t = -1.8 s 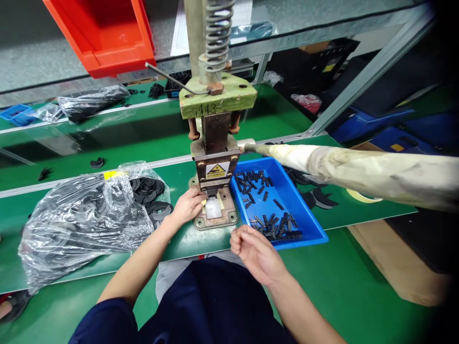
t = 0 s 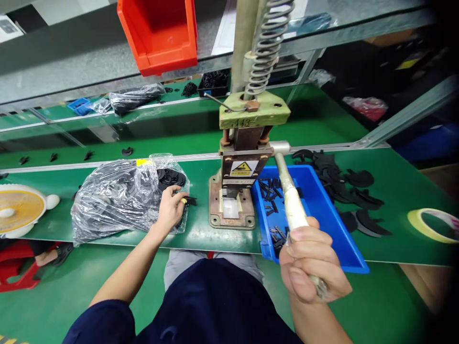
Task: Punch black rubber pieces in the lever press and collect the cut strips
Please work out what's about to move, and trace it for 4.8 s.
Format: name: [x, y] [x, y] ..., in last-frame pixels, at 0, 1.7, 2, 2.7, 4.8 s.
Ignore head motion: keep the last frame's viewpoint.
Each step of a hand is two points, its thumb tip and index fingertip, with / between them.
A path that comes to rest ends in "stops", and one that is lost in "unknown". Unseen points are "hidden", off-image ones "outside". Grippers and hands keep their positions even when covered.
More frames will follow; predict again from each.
black crescent rubber piece: [189, 201] [219, 199] [219, 198] [218, 197] hidden
left hand: [181, 199]/[187, 195] [225, 198]/[219, 197] unknown

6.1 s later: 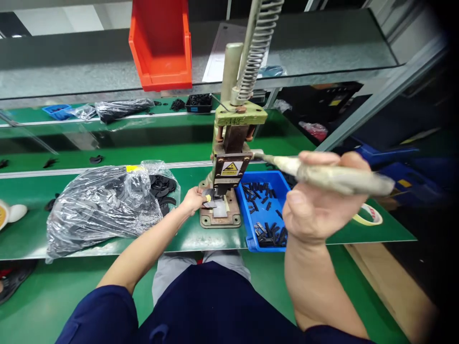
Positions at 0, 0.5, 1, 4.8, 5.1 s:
tape-wrapped press lever: [323, 174] [313, 161] stops
black crescent rubber piece: [208, 199] [204, 214] [209, 225] hidden hidden
black crescent rubber piece: [207, 195] [204, 212] [207, 222] hidden hidden
left hand: [213, 199]/[205, 194] [205, 217]/[203, 207] [207, 225]/[211, 218] [212, 225]/[216, 214] [229, 250]/[235, 250]
right hand: [292, 195]/[345, 162] [211, 221]/[208, 225] [207, 233]/[204, 237] unknown

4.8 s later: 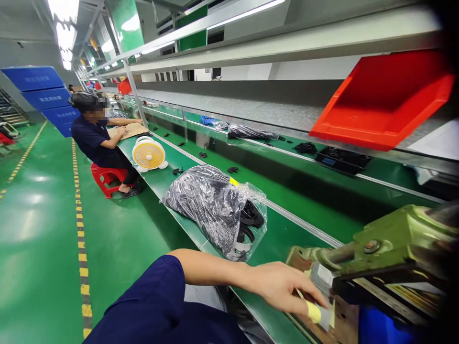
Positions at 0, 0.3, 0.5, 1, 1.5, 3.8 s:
small black plastic strip: hidden hidden outside [316, 343] [310, 339] [319, 282]
left hand: [318, 318]/[328, 311] outside outside [310, 331]/[312, 331] [305, 328]/[303, 324] [305, 279]/[321, 290]

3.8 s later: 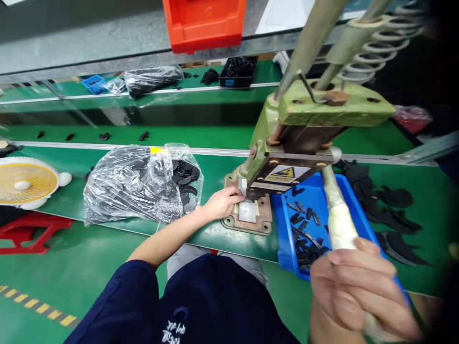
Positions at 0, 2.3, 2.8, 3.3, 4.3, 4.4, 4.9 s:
tape-wrapped press lever: [343, 229] [348, 231] [358, 231] [348, 234] [342, 233] stops
black crescent rubber piece: hidden [244, 200] [242, 199] [239, 200] [235, 197] stops
left hand: [235, 202]/[246, 201] [241, 198]/[233, 194] [238, 198]/[234, 191] [237, 194]/[232, 191] [201, 203]/[200, 203] [203, 199]/[205, 198] [186, 191]/[177, 177]
right hand: [350, 291]/[360, 296] [309, 286]/[319, 292] [311, 286]/[326, 297] [330, 282]/[336, 290] [326, 286]/[346, 298] [331, 286]/[346, 299] [330, 283]/[341, 297]

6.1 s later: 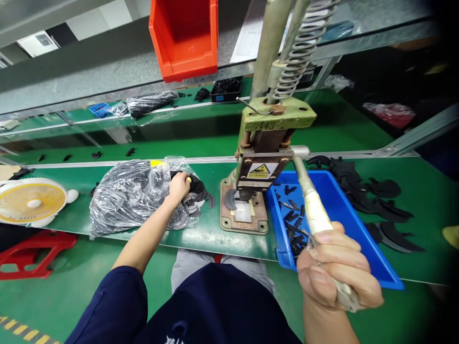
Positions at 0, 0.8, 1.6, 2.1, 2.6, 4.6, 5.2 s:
tape-wrapped press lever: [317, 215] [316, 215] [315, 214] [313, 214] [311, 214] [330, 213] [410, 169]
black crescent rubber piece: [229, 199] [229, 199] [229, 199] hidden hidden hidden [216, 213]
black crescent rubber piece: hidden hidden [207, 196] [217, 197] [228, 198] [237, 199] [211, 209]
left hand: [187, 180]/[190, 176] [191, 182]/[199, 181] [211, 195]/[207, 188] unknown
right hand: [311, 263]/[322, 275] [314, 263]/[321, 277] [321, 264]/[322, 258] unknown

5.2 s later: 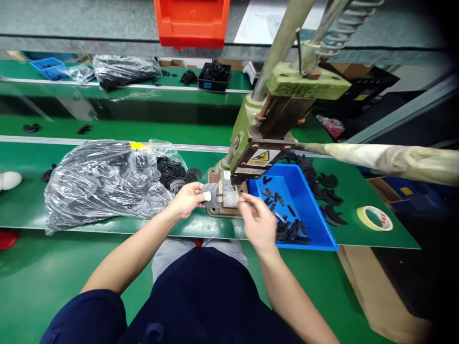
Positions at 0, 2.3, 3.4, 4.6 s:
black crescent rubber piece: [212, 199] hidden [136, 134] [136, 134]
black crescent rubber piece: [211, 194] hidden [136, 133] [136, 133]
small black plastic strip: hidden hidden [275, 209] [228, 236]
right hand: [244, 205]/[245, 193] [267, 193]/[265, 199] [274, 207]/[274, 206] [231, 242]/[229, 234]

